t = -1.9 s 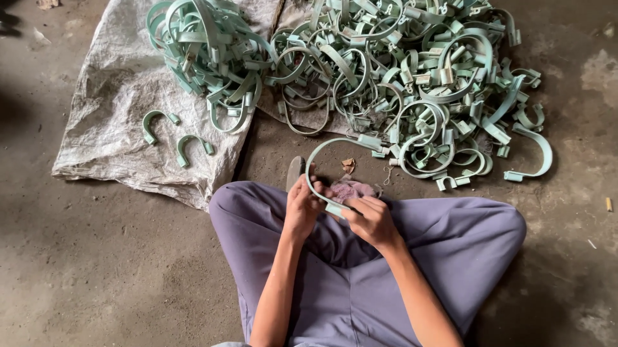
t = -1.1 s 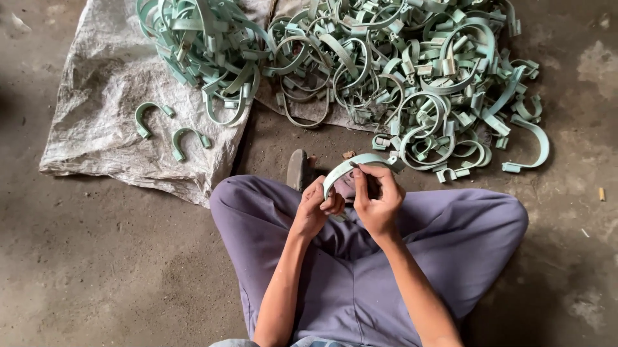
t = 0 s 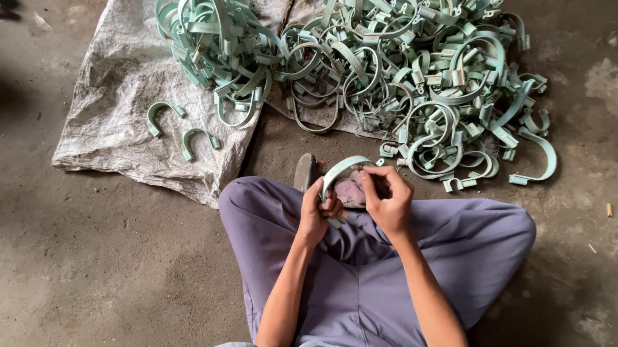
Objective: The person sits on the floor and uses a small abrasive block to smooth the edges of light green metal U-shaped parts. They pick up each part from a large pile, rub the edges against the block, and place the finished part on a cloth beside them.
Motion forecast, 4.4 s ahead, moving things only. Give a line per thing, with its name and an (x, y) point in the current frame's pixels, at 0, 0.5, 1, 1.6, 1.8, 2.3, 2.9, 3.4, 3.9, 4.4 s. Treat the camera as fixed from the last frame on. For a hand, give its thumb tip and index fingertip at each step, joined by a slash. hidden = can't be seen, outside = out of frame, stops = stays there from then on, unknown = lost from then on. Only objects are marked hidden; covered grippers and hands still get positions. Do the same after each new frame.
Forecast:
light green U-shaped clamp: (336, 171) (341, 167) (340, 169) (340, 172) (341, 173) (350, 175) (361, 175) (345, 171) (297, 183) (308, 182)
pinkish-purple rag: (351, 192) (351, 192) (351, 192) (351, 192) (351, 192) (351, 192) (351, 192) (351, 192) (388, 189) (384, 187)
small dark abrasive tool: (380, 185) (359, 185) (360, 188) (361, 190) (375, 187) (362, 198) (374, 191) (365, 192) hidden hidden
left hand: (321, 181)/(327, 196) (321, 181)/(325, 196) (323, 180)/(326, 197) (324, 182)/(326, 202) (327, 183)/(328, 204) (333, 182)/(335, 211) (333, 182)/(345, 181) (324, 176)/(326, 195) (280, 175)/(295, 194) (298, 173)/(317, 162)
right hand: (367, 172)/(366, 171) (339, 173)/(342, 177) (338, 176)/(345, 183) (336, 179)/(345, 189) (359, 171)/(362, 181) (368, 170)/(361, 185) (357, 180)/(363, 195) (348, 181)/(344, 189) (449, 161)/(445, 178) (439, 165)/(435, 159)

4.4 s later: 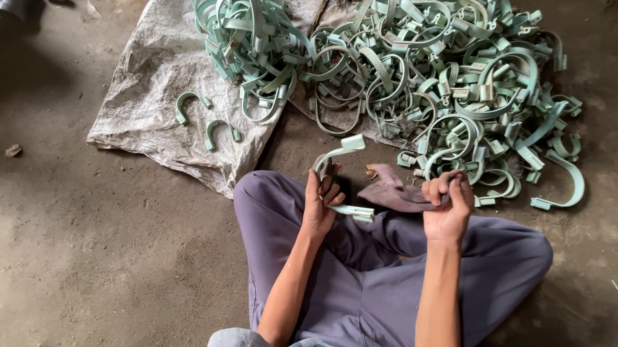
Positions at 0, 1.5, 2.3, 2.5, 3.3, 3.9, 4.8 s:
light green U-shaped clamp: (323, 181) (369, 187) (356, 191) (357, 191) (363, 196) (376, 203) (362, 197)
small dark abrasive tool: hidden hidden (435, 189) (422, 186) (428, 179) (440, 185) (425, 191)
left hand: (313, 171)/(333, 162) (359, 195)/(351, 211) (366, 197)/(367, 191) (368, 198)/(368, 195) (367, 200)/(374, 199) (375, 211)/(386, 211) (376, 206)/(382, 194)
right hand: (456, 177)/(452, 171) (395, 182)/(391, 181) (426, 178)/(424, 173) (409, 170)/(406, 165) (427, 172)/(425, 168) (424, 185)/(434, 170) (423, 182)/(422, 178)

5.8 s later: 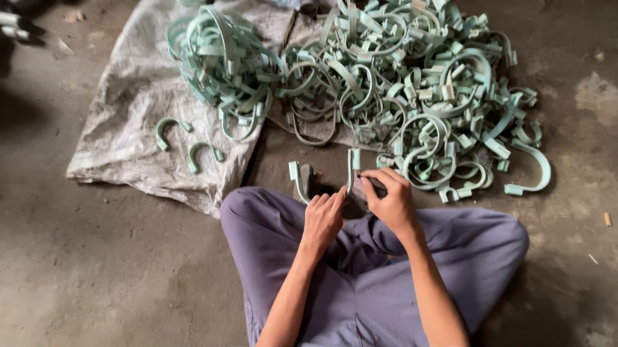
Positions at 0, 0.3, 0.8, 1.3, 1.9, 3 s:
light green U-shaped clamp: (326, 196) (331, 183) (339, 182) (349, 188) (360, 200) (352, 190)
small dark abrasive tool: (376, 184) (390, 185) (369, 193) (388, 176) hidden (390, 170)
left hand: (345, 199)/(346, 187) (337, 197)/(338, 181) (344, 202)/(339, 200) (341, 201)/(342, 201) (349, 208)/(349, 210) (334, 189)/(352, 205)
right hand: (363, 177)/(361, 175) (377, 179)/(374, 175) (357, 187)/(354, 182) (374, 167)/(373, 169) (352, 180)/(355, 187) (386, 160)/(380, 156)

